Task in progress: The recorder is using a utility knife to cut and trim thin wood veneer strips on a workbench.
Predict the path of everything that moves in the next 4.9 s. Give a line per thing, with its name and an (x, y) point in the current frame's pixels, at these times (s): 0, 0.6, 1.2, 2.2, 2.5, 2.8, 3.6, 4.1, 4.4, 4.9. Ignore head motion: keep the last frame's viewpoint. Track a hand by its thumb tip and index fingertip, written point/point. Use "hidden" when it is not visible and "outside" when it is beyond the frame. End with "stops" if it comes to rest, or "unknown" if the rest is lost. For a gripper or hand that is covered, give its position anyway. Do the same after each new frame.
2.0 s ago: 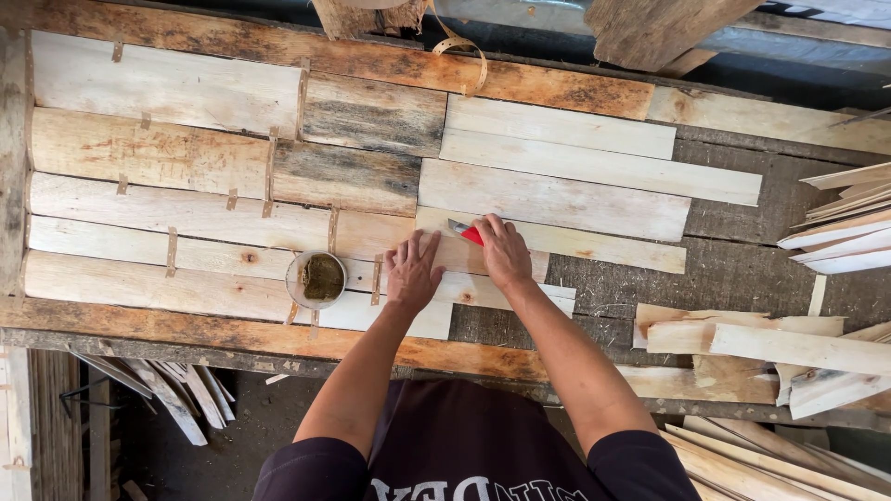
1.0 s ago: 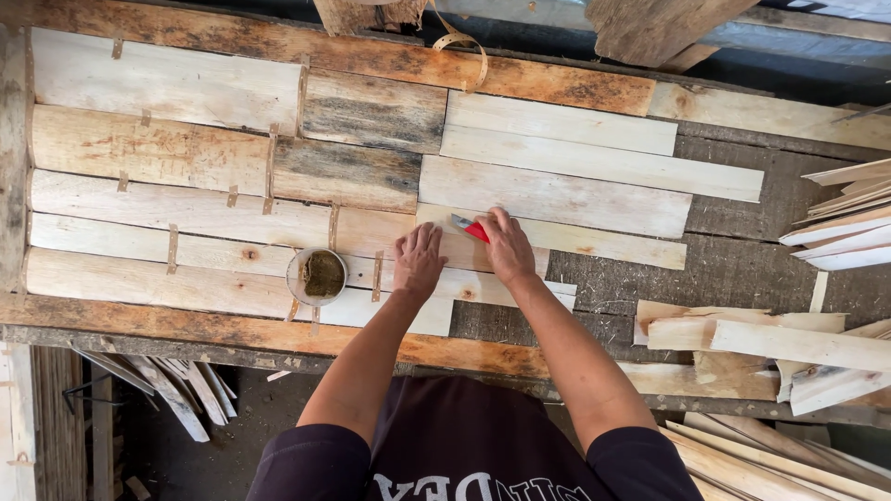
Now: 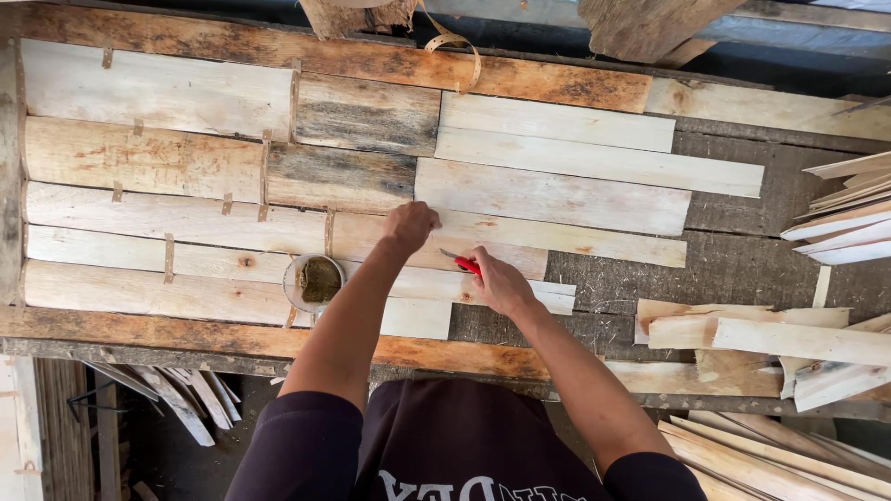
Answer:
red utility knife: (466, 264) (436, 238) (431, 236) (429, 236) (428, 235) (427, 234) (428, 234) (433, 236) (440, 236) (448, 238)
left hand: (431, 223)/(437, 227) (424, 227)/(420, 211) stops
right hand: (474, 278)/(477, 259) (451, 246)/(443, 232) (446, 240)/(436, 228) (453, 243)/(434, 228) (454, 243)/(434, 228) (455, 242)/(435, 227) (454, 243)/(437, 228) (461, 242)/(444, 231) (464, 241)/(452, 231) (473, 241)/(458, 230)

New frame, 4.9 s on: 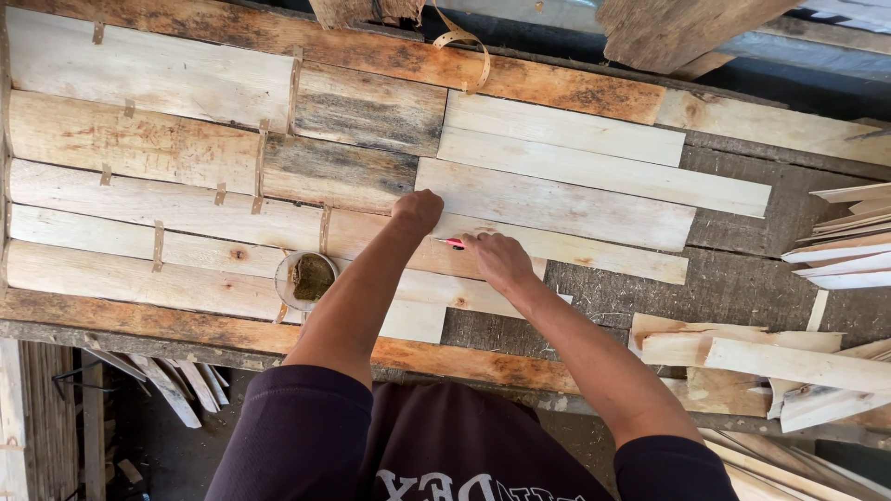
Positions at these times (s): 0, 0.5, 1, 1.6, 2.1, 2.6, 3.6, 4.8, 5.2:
red utility knife: (457, 242) (467, 245) (471, 247) (482, 247) (492, 247) (510, 253) (526, 251) (543, 253) (556, 256)
left hand: (429, 214)/(429, 213) (429, 212)/(429, 212) (431, 224)/(430, 219) (435, 214)/(429, 206) (436, 216)/(431, 206) (435, 216)/(431, 204) (490, 235)/(457, 209) (494, 233)/(480, 207) (491, 232)/(480, 207)
right hand: (482, 247)/(467, 235) (493, 251)/(480, 239) (500, 253)/(485, 241) (507, 254)/(493, 242) (516, 255)/(507, 246) (535, 257)/(525, 249) (556, 261)/(543, 251) (569, 258)/(558, 250) (586, 258)/(571, 252)

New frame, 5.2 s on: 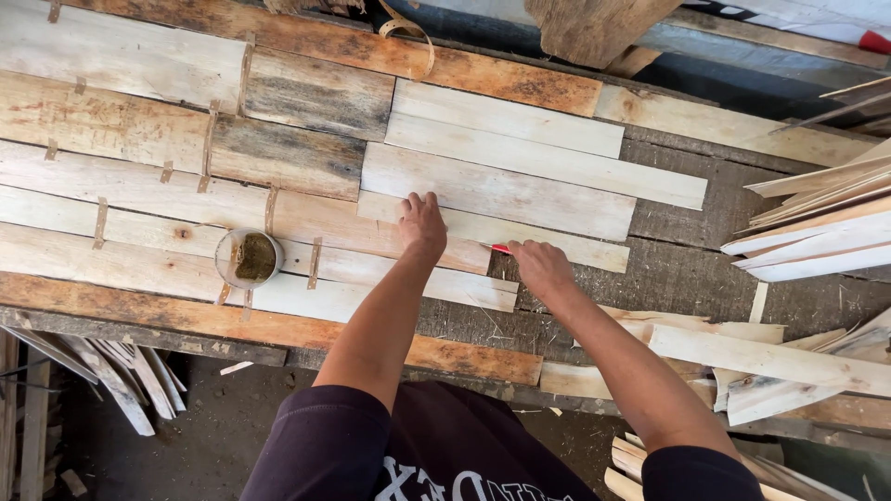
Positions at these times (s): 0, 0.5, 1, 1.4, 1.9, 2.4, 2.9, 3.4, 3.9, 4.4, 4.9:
red utility knife: (501, 249) (524, 253) (515, 236) (513, 238) (538, 226) (456, 247) (369, 246) (359, 237) (359, 236) (357, 238) (351, 236)
long pale veneer strip with knots: (493, 231) (493, 231) (499, 233) (502, 230) (535, 206) (528, 213) stops
left hand: (441, 227)/(430, 202) (444, 228)/(429, 201) (446, 249)/(434, 228) (440, 265)/(433, 255) (427, 267)/(424, 256) (359, 259)/(358, 230) (352, 262)/(352, 227) stops
right hand: (530, 251)/(517, 246) (538, 253)/(536, 261) (514, 259)/(522, 232) (520, 253)/(521, 234) (540, 234)/(553, 228) (457, 256)/(461, 243) (369, 260)/(374, 237) (359, 259)/(369, 224) (359, 257)/(370, 223) (355, 259)/(371, 224) (349, 259)/(369, 222)

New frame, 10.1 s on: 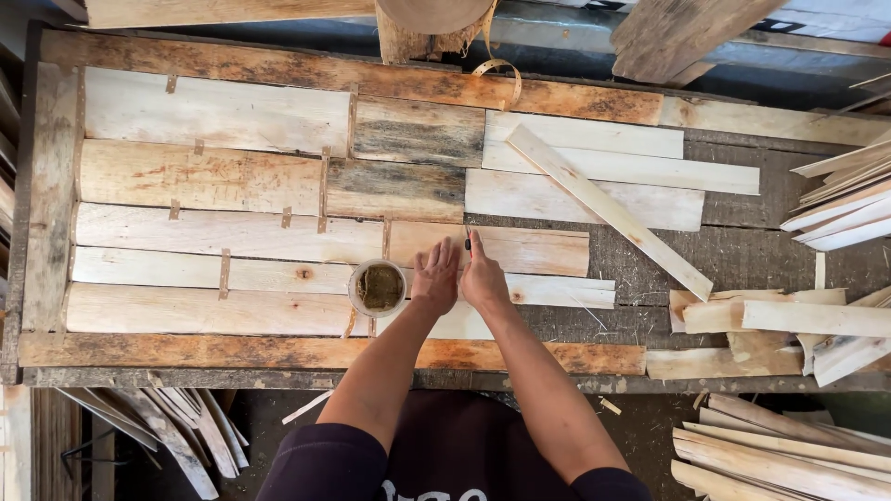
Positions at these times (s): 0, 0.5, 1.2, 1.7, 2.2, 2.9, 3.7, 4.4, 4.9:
red utility knife: (469, 245) (466, 245) (473, 258) (484, 277) (494, 277) stops
narrow tan veneer offcut: hidden hidden hidden hidden (528, 230) (534, 234) (517, 317) stops
left hand: (453, 278)/(455, 245) (452, 279)/(455, 245) (451, 276)/(453, 243) (446, 274)/(451, 244) (447, 271)/(452, 243) (445, 271)/(451, 242) (455, 266)/(453, 242) (522, 268)/(510, 244) (496, 265)/(508, 245)
right hand: (469, 264)/(478, 230) (468, 259)/(476, 227) (472, 274)/(479, 248) (488, 287)/(496, 281) (488, 243)/(490, 215) (495, 227)/(493, 224) (505, 279)/(505, 269) (585, 223)/(594, 203) (588, 219)/(595, 194)

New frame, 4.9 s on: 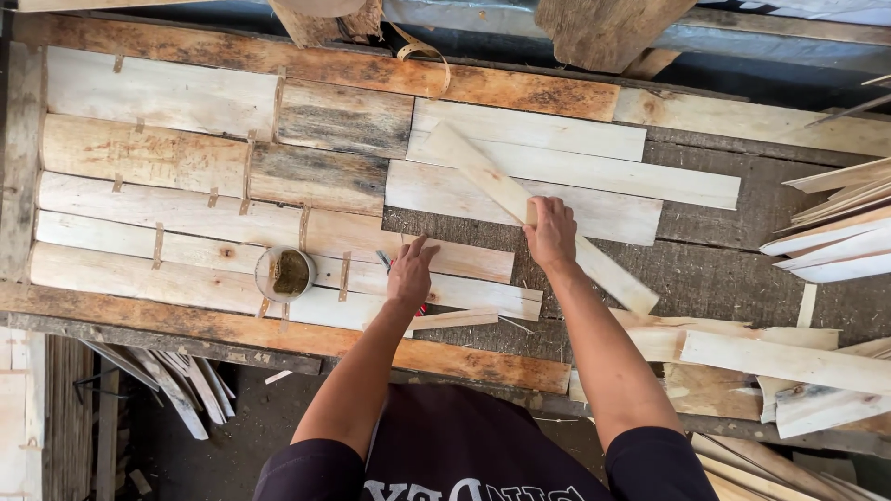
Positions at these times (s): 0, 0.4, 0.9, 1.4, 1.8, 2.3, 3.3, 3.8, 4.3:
red utility knife: (401, 284) (401, 284) (401, 284) (401, 284) (401, 284) (401, 284) (393, 287) (447, 292) (551, 293)
long pale veneer strip with knots: (543, 218) (525, 235) (517, 241) stops
left hand: (421, 266)/(437, 246) (425, 275)/(434, 244) (424, 275)/(436, 246) (426, 268)/(437, 245) (431, 265)/(432, 235) (431, 268)/(432, 238) (421, 247)/(433, 245) (425, 241)/(437, 233) (441, 266)/(449, 235)
right hand: (524, 227)/(533, 200) (513, 250)/(505, 222) (509, 257)/(497, 229) (518, 245)/(499, 227) (501, 254)/(497, 229) (491, 259)/(492, 234) (398, 303)/(405, 272) (452, 307)/(458, 296) (542, 304)/(568, 285)

